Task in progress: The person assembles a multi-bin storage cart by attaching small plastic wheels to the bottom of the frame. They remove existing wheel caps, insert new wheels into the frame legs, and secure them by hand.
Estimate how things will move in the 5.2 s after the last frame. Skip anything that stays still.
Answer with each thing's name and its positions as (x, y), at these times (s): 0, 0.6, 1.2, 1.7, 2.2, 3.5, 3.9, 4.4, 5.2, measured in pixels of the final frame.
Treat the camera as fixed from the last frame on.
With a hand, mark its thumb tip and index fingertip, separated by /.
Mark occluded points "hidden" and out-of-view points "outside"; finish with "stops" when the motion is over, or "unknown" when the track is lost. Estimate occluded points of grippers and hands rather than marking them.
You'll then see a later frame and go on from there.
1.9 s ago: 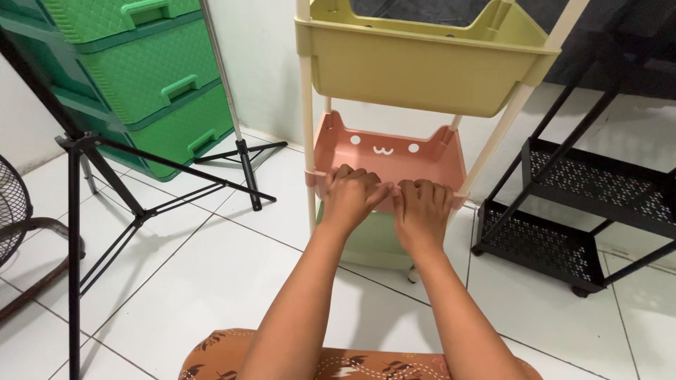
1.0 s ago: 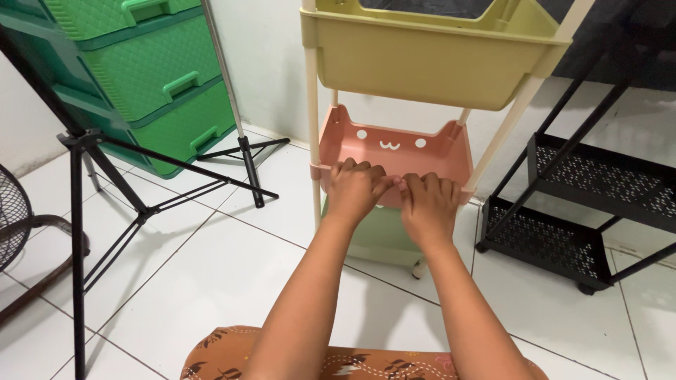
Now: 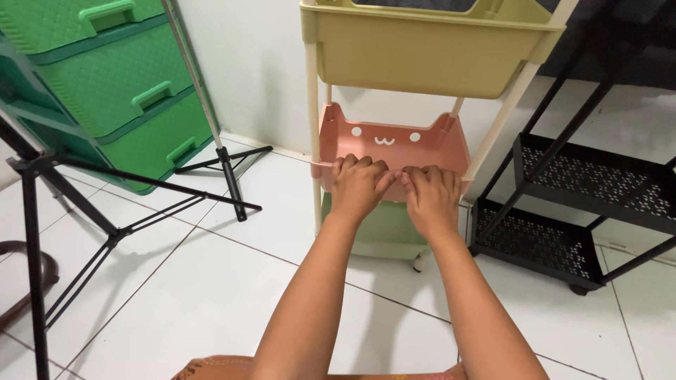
pastel multi-bin storage cart: (407, 106) (425, 99) (429, 104) (501, 125) (507, 118) (496, 104) (496, 104) (496, 104) (485, 110)
black tiered rolling cart: (594, 164) (594, 164) (638, 164) outside outside outside outside stops
small black caster wheel: hidden hidden hidden hidden (399, 236) (399, 236) (399, 236) (399, 236) (304, 237)
left hand: (398, 174)/(383, 174) (405, 160)/(396, 161) (424, 162)/(405, 158) (487, 184)/(463, 171) (511, 176)/(502, 158) outside outside (494, 174)/(493, 147) (389, 152)/(374, 134)
right hand: (403, 177)/(406, 174) (422, 181)/(422, 158) (526, 204)/(550, 197) (563, 210)/(577, 213) (636, 241)/(653, 242) outside outside (575, 231)/(577, 206) (451, 197)/(467, 179)

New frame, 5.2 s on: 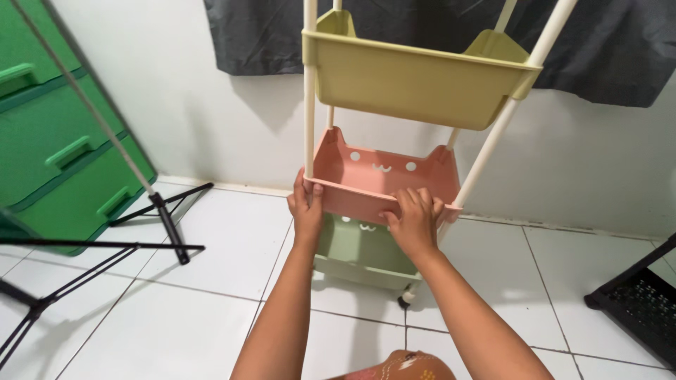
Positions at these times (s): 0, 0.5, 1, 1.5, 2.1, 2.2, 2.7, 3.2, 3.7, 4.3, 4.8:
pastel multi-bin storage cart: (399, 132) (373, 154) (365, 221) (359, 239) (367, 247) (362, 248) (356, 239) (357, 241) (353, 248) (350, 255) (350, 255)
small black caster wheel: (248, 279) (154, 298) (61, 275) (89, 322) (115, 327) (110, 333) (103, 318) (101, 328) (91, 335) hidden hidden
left hand: (319, 182)/(304, 166) (272, 181)/(258, 157) (321, 243)/(321, 223) (324, 266)/(326, 247) (333, 283)/(336, 262) (330, 284)/(333, 262) (316, 273)/(314, 262) (312, 277)/(315, 265) (279, 263)/(281, 249) (160, 195)/(139, 172) (122, 157)/(102, 142)
right hand: (382, 216)/(393, 198) (327, 231)/(341, 218) (320, 281)/(321, 271) (330, 302)/(327, 286) (341, 301)/(344, 301) (338, 295)/(348, 296) (329, 269)/(324, 251) (328, 271)/(323, 260) (277, 253)/(280, 236) (170, 201)/(161, 175) (186, 186)/(187, 168)

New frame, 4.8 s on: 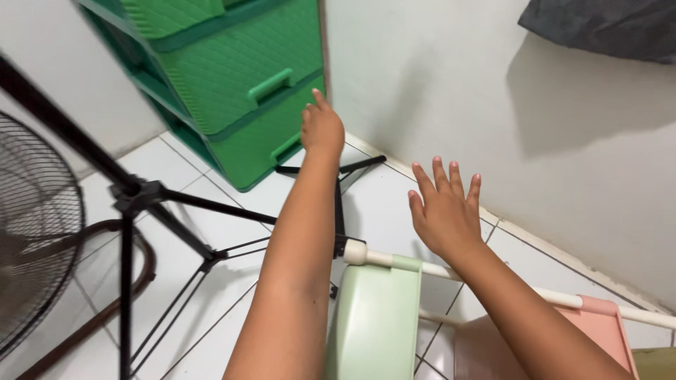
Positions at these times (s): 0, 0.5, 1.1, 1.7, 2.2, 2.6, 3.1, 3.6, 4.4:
pastel multi-bin storage cart: (549, 343) (549, 343) (549, 343) (613, 377) outside outside outside outside outside
small tripod stand with silver pole: (332, 132) (335, 133) (365, 135) (411, 132) (439, 134) (454, 149) (477, 167) stops
left hand: (326, 115)/(311, 91) (332, 103)/(330, 95) (368, 107)/(367, 100) (420, 104)/(422, 102) (451, 106)/(454, 101) (469, 118)/(470, 116) (494, 143)/(496, 138) (503, 142)/(502, 137) (510, 155)/(492, 151)
right hand: (412, 196)/(417, 167) (418, 209)/(423, 213) (467, 214)/(472, 227) (533, 246)/(537, 276) (558, 264)/(570, 306) (575, 265)/(579, 301) (578, 262)/(581, 296) (580, 259)/(581, 288) (575, 253)/(576, 274)

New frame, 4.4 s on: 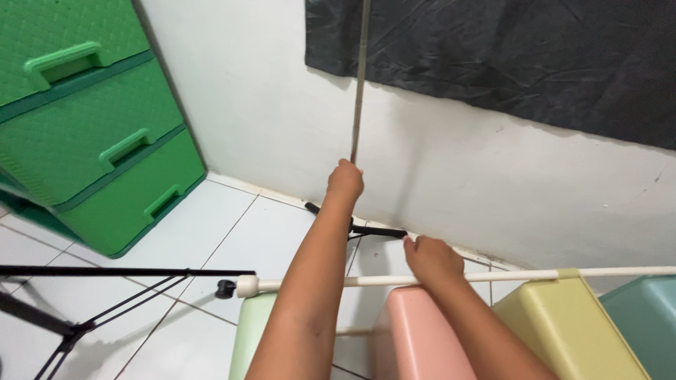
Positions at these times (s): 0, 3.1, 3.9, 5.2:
pastel multi-bin storage cart: (491, 327) (494, 310) outside outside
small black caster wheel: hidden hidden (197, 378) (180, 379)
left hand: (361, 169)/(349, 169) (402, 33)/outside (419, 364)/(404, 346) outside/(419, 378)
right hand: (407, 237)/(417, 253) (402, 182)/(409, 148) (434, 366)/(445, 323) outside/(465, 350)

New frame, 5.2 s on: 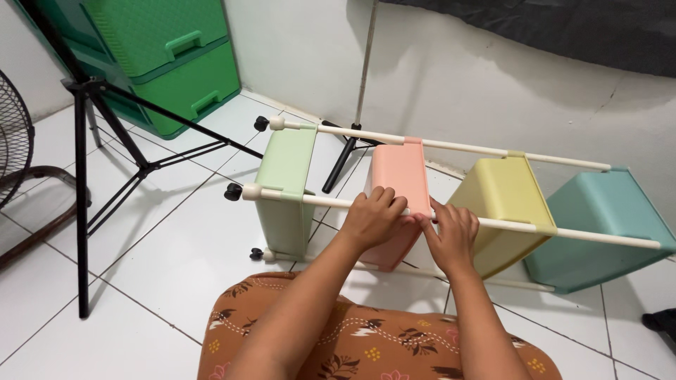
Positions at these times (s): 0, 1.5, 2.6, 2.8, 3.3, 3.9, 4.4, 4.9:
pastel multi-bin storage cart: (449, 211) (456, 217) (385, 191) (386, 193) (390, 195) (389, 193) (390, 195) (393, 197)
small black caster wheel: (233, 192) (259, 198) (270, 205) stops
left hand: (412, 218)/(395, 208) (319, 196)/(317, 184) (268, 191)/(273, 195) (270, 192)/(273, 196) (270, 195)/(273, 195) (264, 186)/(273, 193) (258, 186)/(268, 192) (258, 185)/(269, 193)
right hand: (417, 216)/(430, 201) (447, 212)/(457, 200) (275, 211)/(279, 187) stops

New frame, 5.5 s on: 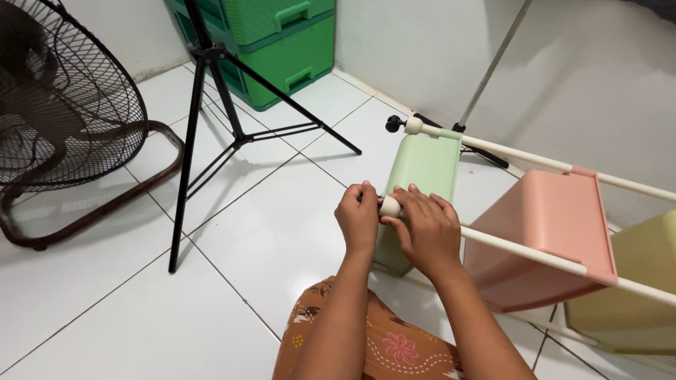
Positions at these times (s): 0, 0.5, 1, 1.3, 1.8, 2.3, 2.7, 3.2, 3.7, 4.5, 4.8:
pastel multi-bin storage cart: (570, 248) (572, 249) (571, 253) (576, 251) (575, 256) (575, 258) (571, 260) (575, 259) (576, 262) (449, 218) (449, 218)
small black caster wheel: (365, 198) (367, 200) (366, 201) (368, 200) (368, 200) (369, 200) (368, 203) (369, 203) (369, 204) (263, 211) (257, 225)
left hand: (366, 183)/(374, 195) (367, 184)/(370, 198) (365, 184)/(369, 201) (364, 184)/(370, 200) (364, 184)/(369, 204) (364, 186)/(374, 201) (363, 186)/(372, 201) (366, 189)/(375, 204) (367, 186)/(373, 201) (268, 209)/(266, 203) (262, 231)/(258, 219)
right hand: (384, 219)/(396, 194) (387, 219)/(396, 196) (387, 218)/(396, 194) (387, 218)/(396, 195) (388, 220)/(397, 195) (388, 221)/(398, 195) (389, 221)/(398, 196) (389, 222)/(400, 197) (392, 223)/(401, 200) (288, 214)/(281, 184) (285, 235)/(271, 207)

